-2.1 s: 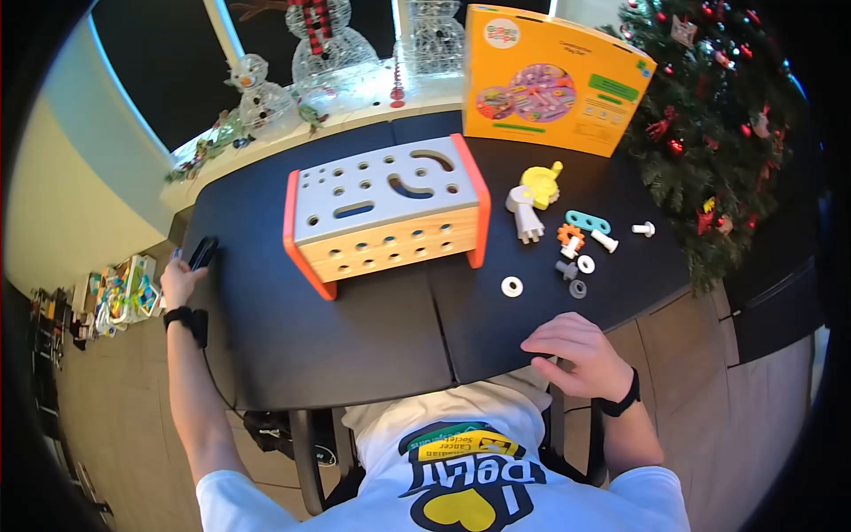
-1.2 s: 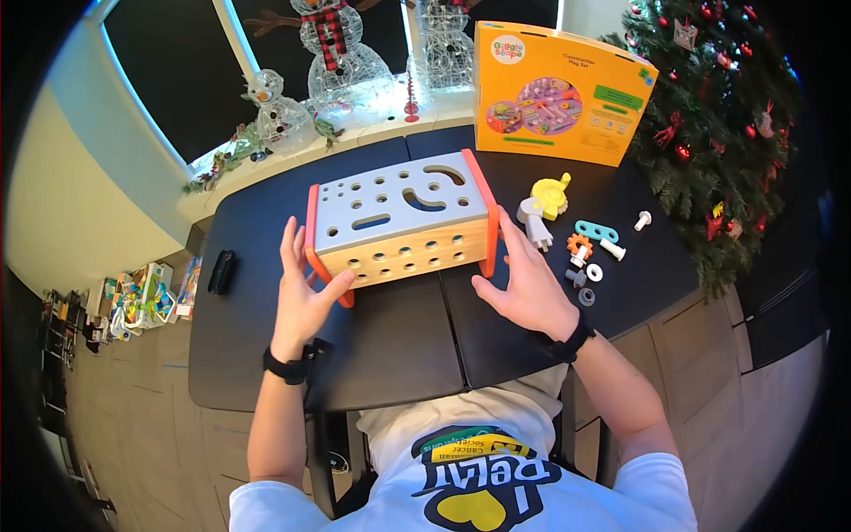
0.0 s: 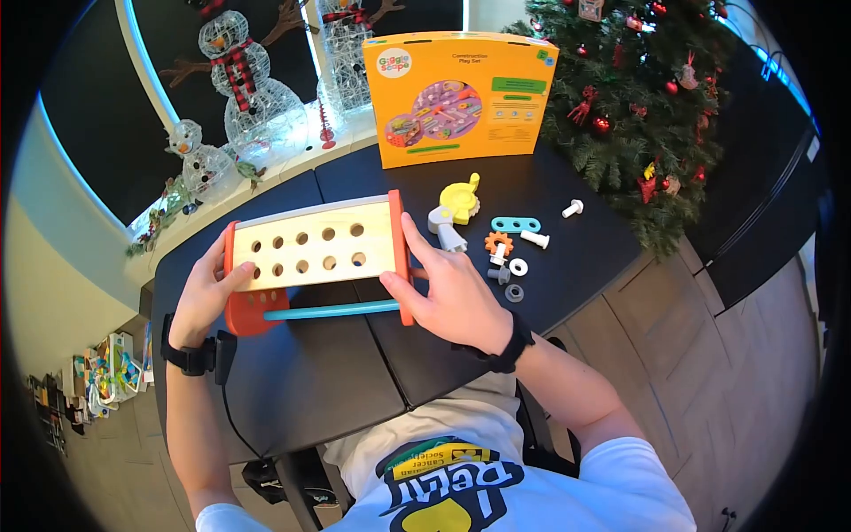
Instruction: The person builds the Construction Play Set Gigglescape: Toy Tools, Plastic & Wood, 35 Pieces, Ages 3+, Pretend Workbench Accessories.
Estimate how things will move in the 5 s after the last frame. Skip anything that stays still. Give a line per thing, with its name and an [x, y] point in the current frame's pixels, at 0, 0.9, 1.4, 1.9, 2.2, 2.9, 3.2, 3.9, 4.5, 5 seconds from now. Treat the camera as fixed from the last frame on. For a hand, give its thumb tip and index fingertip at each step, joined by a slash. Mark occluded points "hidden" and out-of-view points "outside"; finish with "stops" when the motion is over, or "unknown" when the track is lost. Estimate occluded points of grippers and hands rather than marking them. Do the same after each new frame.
wooden toy workbench with red ends: [319, 261] [320, 292] [318, 291] [311, 285] [302, 271] [305, 271] [308, 277] [317, 272] [320, 270] [323, 268]
white toy bolt: [573, 207] [573, 207] [576, 212] [578, 196] [497, 194] [420, 265] [396, 307] [394, 291] [393, 295] [402, 284]
left hand: [251, 262]/[241, 226] [246, 282]/[239, 265] [251, 292]/[246, 270] [214, 279]/[228, 255] [290, 310]/[272, 297] [283, 351]/[276, 341] [266, 357]/[258, 348] [277, 355]/[267, 344] [280, 354]/[270, 342] [283, 352]/[273, 340]
right hand: [388, 282]/[408, 219] [526, 256]/[501, 240] [584, 217]/[576, 197] [585, 210]/[584, 197] [516, 218]/[513, 195] [427, 290]/[425, 272] [390, 327]/[386, 311] [389, 314]/[387, 297] [393, 317]/[390, 306] [391, 290]/[385, 287]

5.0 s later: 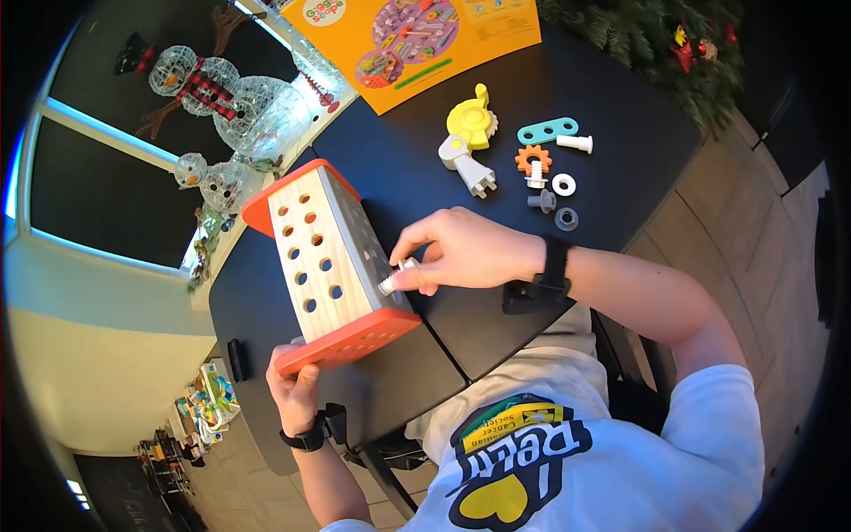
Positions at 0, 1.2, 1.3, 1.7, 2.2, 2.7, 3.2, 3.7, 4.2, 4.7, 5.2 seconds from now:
white toy bolt: [398, 278] [400, 275] [405, 270] [406, 258] [402, 267] [405, 267] [408, 264] [426, 239] [430, 224] [420, 243] [420, 249]
white toy nut: [487, 255] [487, 255] [487, 255] [487, 255] [487, 255] [414, 295] [308, 348] [306, 331] [325, 337] [320, 319] [321, 320]
left hand: [314, 369]/[306, 354] [317, 364]/[311, 351] [320, 363]/[312, 349] [330, 353]/[308, 328] [471, 353]/[466, 328] [499, 301]/[499, 285] [298, 366]/[283, 343] [295, 346]/[282, 327] [315, 348]/[303, 325] [306, 324]/[312, 308] [311, 322]/[316, 308]
right hand: [403, 272]/[400, 265] [411, 260]/[420, 270] [410, 258]/[431, 274] [420, 254]/[418, 250] [422, 272]/[417, 253] [428, 275]/[416, 254] [427, 271]/[417, 251] [438, 237]/[423, 227] [445, 225]/[417, 211] [438, 243]/[422, 228] [444, 254]/[428, 235]

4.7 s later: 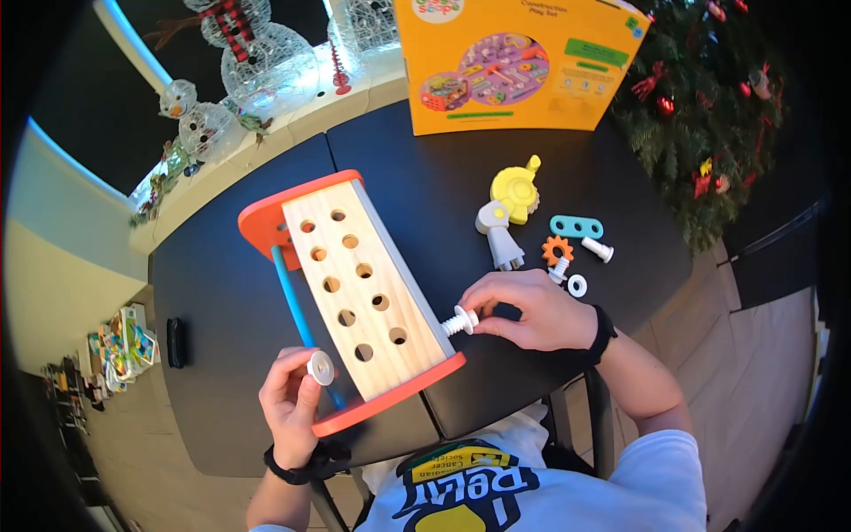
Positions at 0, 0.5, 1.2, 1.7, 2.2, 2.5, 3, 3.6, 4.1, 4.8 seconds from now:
wooden toy workbench with red ends: [352, 295] [354, 297] [358, 296] [359, 296] [355, 296] [355, 293] [357, 295] [363, 294] [369, 295] [386, 267]
white toy nut: [320, 367] [323, 366] [319, 365] [319, 363] [320, 361] [323, 358] [324, 358] [342, 354] [419, 360] hidden
left hand: [313, 378]/[315, 353] [318, 374]/[319, 354] [312, 369]/[315, 352] [313, 368]/[316, 351] [316, 367]/[316, 347] [316, 366]/[319, 347] [319, 366]/[321, 345] [342, 365]/[339, 343] [424, 374]/[408, 357] [390, 340]/[386, 337]
right hand: [478, 328]/[467, 308] [476, 336]/[468, 315] [476, 339]/[469, 312] [471, 338]/[464, 320] [471, 336]/[460, 316] [472, 340]/[462, 313] [472, 341]/[462, 312] [483, 318]/[458, 297] [449, 401]/[463, 263] [448, 382]/[480, 241]

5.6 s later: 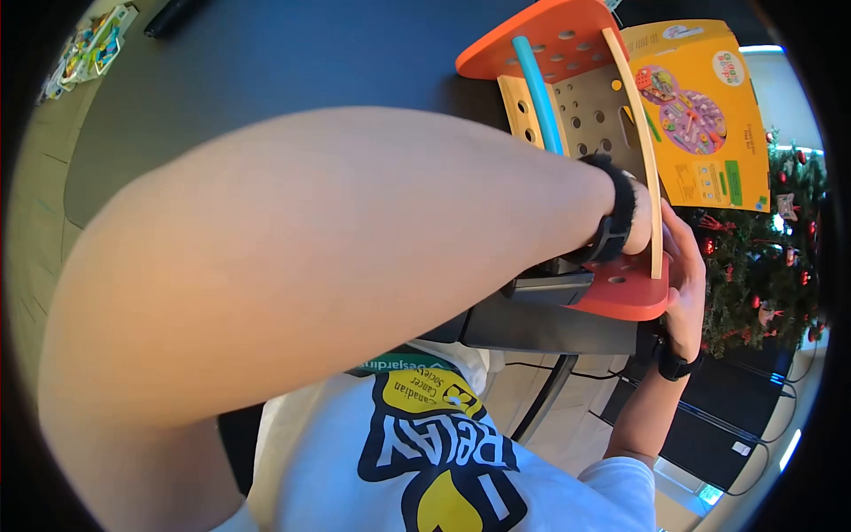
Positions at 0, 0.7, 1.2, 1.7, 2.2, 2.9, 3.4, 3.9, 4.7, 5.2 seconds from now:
wooden toy workbench with red ends: [585, 146] [603, 151] [618, 161] [624, 161] [628, 154] [602, 130] [614, 140] [607, 142] [621, 113] [603, 114]
white toy bolt: hidden hidden [674, 285] hidden hidden hidden hidden hidden [592, 235] [603, 209]
white toy nut: hidden hidden hidden hidden hidden hidden hidden hidden [592, 235] [603, 209]
left hand: [622, 236]/[625, 233] [667, 221]/[669, 222] [657, 241]/[655, 221] [648, 275]/[662, 240] [642, 260]/[656, 238] [586, 224]/[596, 195] [614, 259]/[635, 223] [595, 259]/[620, 240] [632, 228]/[620, 195] [602, 142]/[605, 123]
right hand: [666, 297]/[662, 201] [650, 308]/[663, 210] [627, 307]/[666, 214] [619, 303]/[662, 211] [621, 302]/[663, 209] [604, 295]/[661, 206] [592, 294]/[663, 202] [623, 312]/[657, 203] [597, 287]/[610, 207] [612, 256]/[619, 209]

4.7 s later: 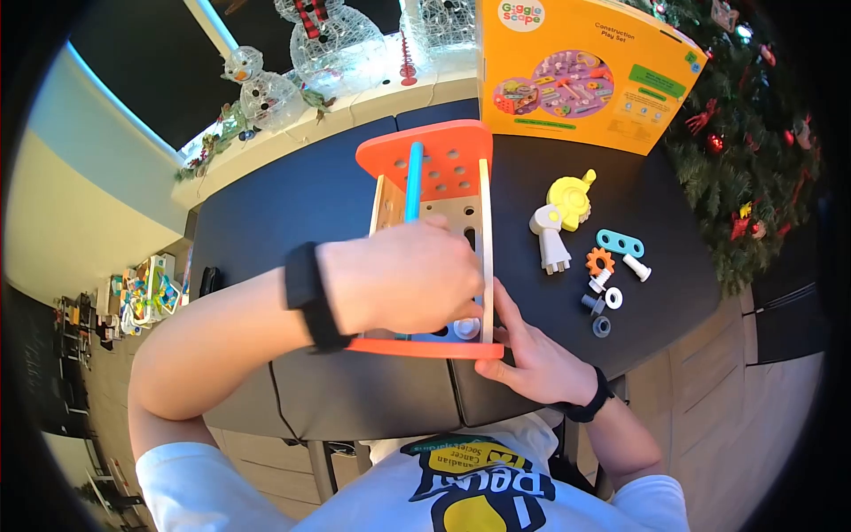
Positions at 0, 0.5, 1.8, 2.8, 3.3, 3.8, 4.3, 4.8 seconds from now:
wooden toy workbench with red ends: [431, 226] [442, 221] [436, 330] [427, 335] [427, 337] stops
white toy bolt: [465, 327] [491, 287] hidden hidden hidden hidden hidden hidden
white toy nut: [465, 327] [491, 287] hidden hidden hidden hidden hidden hidden
left hand: [465, 316]/[447, 299] [409, 279]/[421, 250] [470, 298]/[485, 291] [480, 295]/[487, 288] [494, 302]/[494, 292] [492, 304]/[492, 295] [485, 307]/[496, 294] [482, 310]/[492, 297]
right hand: [472, 367]/[497, 281] [519, 317]/[518, 267] [560, 294]/[525, 259] [543, 300]/[521, 275] [543, 302]/[517, 275] [540, 303]/[517, 276] [538, 304]/[519, 280] [536, 313]/[524, 285]

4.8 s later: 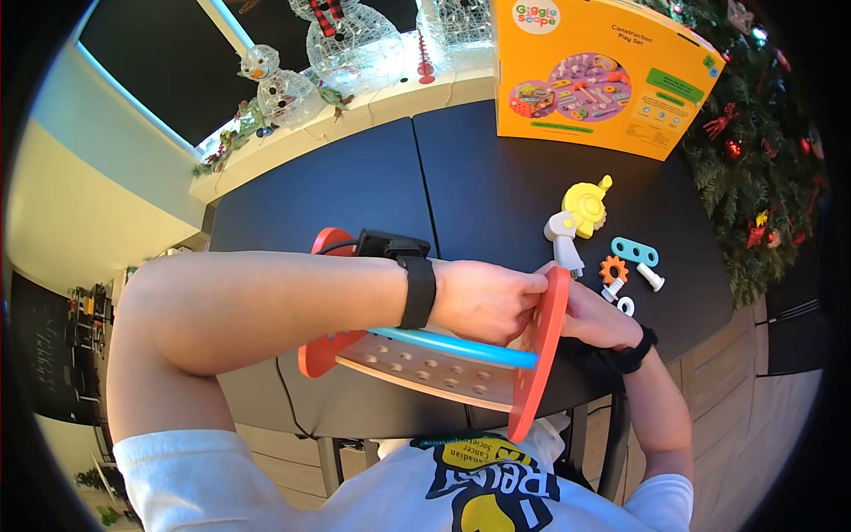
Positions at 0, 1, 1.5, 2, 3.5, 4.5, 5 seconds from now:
wooden toy workbench with red ends: [436, 347] [436, 351] [435, 351] [435, 352] [431, 346] [420, 313] [404, 275]
white toy bolt: hidden hidden hidden hidden [511, 307] [513, 268] [514, 240]
left hand: [492, 317]/[503, 304] [486, 315]/[490, 305] [494, 315]/[491, 308] [494, 317]/[493, 309] [451, 311]/[467, 306] [422, 387]/[432, 374] [340, 312]/[351, 264]
right hand: [544, 324]/[535, 293] [541, 326]/[539, 295] [540, 328]/[539, 295] [541, 330]/[539, 295] [533, 320]/[533, 287] [554, 267]/[526, 269] [552, 266]/[525, 196]

